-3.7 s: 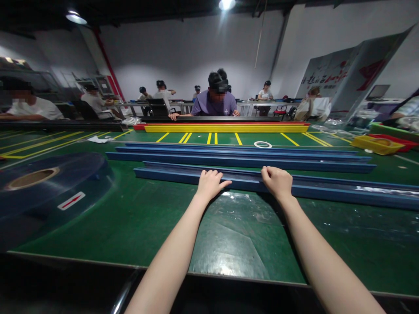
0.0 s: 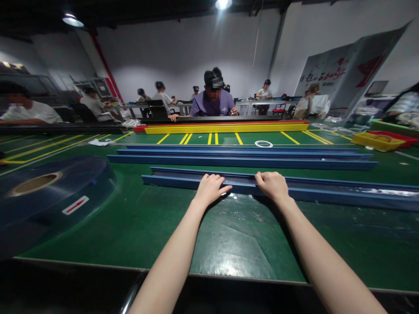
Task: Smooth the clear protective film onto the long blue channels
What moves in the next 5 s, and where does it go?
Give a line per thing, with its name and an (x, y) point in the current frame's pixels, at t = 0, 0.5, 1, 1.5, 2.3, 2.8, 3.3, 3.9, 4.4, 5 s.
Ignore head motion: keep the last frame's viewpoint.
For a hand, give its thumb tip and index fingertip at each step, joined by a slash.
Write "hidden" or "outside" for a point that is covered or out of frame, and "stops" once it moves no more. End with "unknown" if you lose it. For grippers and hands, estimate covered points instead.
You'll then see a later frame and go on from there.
left hand: (231, 187)/(222, 185) (212, 185)/(202, 185) stops
right hand: (258, 173)/(259, 183) (266, 175)/(269, 186) (242, 180)/(247, 189) (240, 180)/(246, 188) (240, 180)/(246, 190) (240, 180)/(246, 190) (240, 180)/(246, 190) (237, 182)/(244, 190) (233, 187)/(239, 188) (233, 187)/(239, 188)

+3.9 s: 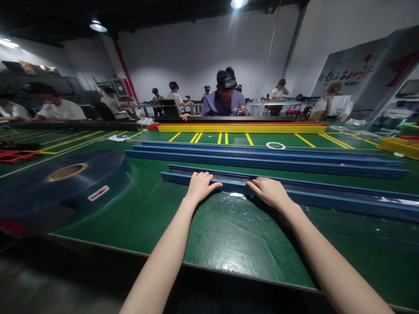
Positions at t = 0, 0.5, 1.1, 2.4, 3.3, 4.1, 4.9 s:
long blue channel: (285, 192) (286, 192) (287, 192) (285, 192) (283, 190) (271, 188) (263, 185)
left hand: (222, 184)/(212, 183) (222, 184)/(212, 183) (222, 184)/(212, 182) (223, 184)/(214, 183) (204, 184)/(198, 181) (188, 179)/(181, 179) (173, 170)/(174, 178)
right hand: (247, 183)/(254, 191) (243, 188)/(248, 189) (243, 187)/(249, 189) (252, 188)/(258, 193) (244, 188)/(252, 192) (219, 184)/(228, 187) (199, 183)/(207, 185)

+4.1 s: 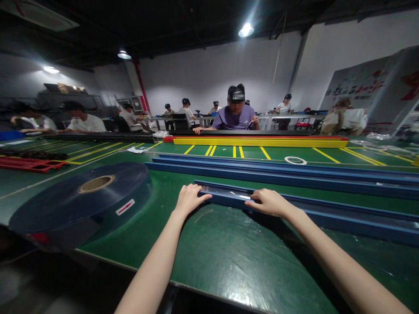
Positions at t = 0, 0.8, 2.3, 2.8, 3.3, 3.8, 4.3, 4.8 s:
long blue channel: (308, 211) (297, 206) (292, 206) (305, 210) (329, 213) (345, 218) (309, 204) (304, 204)
left hand: (211, 196)/(202, 194) (195, 185)/(194, 193) (189, 185)/(191, 191) (195, 185)/(195, 185) (253, 199)/(253, 191) (273, 196)/(266, 195) (226, 183)/(226, 181) (250, 189)/(244, 186)
right hand: (246, 202)/(253, 206) (223, 201)/(230, 202) (198, 198)/(199, 193) (251, 198)/(249, 198) (308, 202)/(306, 202) (304, 200)/(304, 201) (302, 197)/(302, 197) (302, 194)/(303, 198)

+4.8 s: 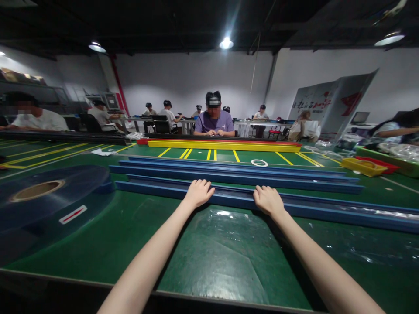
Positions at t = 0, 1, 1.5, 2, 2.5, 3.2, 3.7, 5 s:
long blue channel: (257, 200) (249, 195) (245, 190) (243, 184) (242, 182) (239, 178) (237, 175) (236, 173)
long blue channel: (238, 178) (238, 178) (238, 178) (238, 178) (242, 179) (239, 176) (237, 172) (235, 167)
left hand: (213, 189)/(209, 187) (218, 184)/(215, 185) (217, 180)/(215, 174) (217, 177)/(217, 173) (216, 178)/(217, 173) (215, 174)/(217, 170) (213, 172)/(216, 168) (217, 162)/(218, 158)
right hand: (255, 191)/(257, 195) (225, 183)/(229, 187) (220, 180)/(225, 175) (219, 178)/(224, 171) (220, 178)/(223, 171) (220, 175)/(223, 169) (219, 172)/(222, 168) (234, 162)/(236, 158)

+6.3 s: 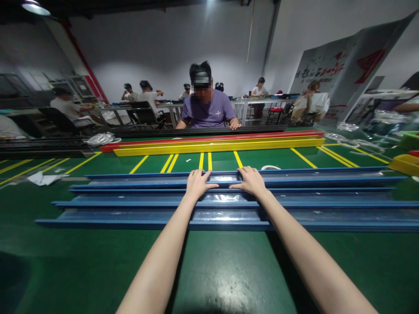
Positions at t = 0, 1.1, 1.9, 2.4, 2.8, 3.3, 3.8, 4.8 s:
long blue channel: (237, 181) (262, 229) (269, 263) (259, 264) (215, 255) (169, 257) (133, 260) (83, 262)
left hand: (217, 186)/(211, 172) (287, 269)/(261, 214) (272, 292)/(244, 241) (208, 276)/(197, 234) (154, 265)/(152, 231) (197, 258)/(203, 247) (180, 247)/(184, 239) (197, 253)/(198, 238)
right hand: (229, 185)/(237, 172) (308, 252)/(315, 216) (291, 283)/(295, 248) (232, 281)/(243, 244) (238, 276)/(241, 236) (203, 273)/(220, 239) (208, 277)/(216, 240) (222, 276)/(238, 242)

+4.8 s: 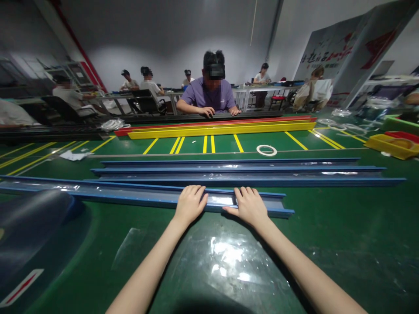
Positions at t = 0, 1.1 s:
long blue channel: (134, 194) (134, 204)
left hand: (207, 195)/(206, 189) (214, 199)/(214, 191)

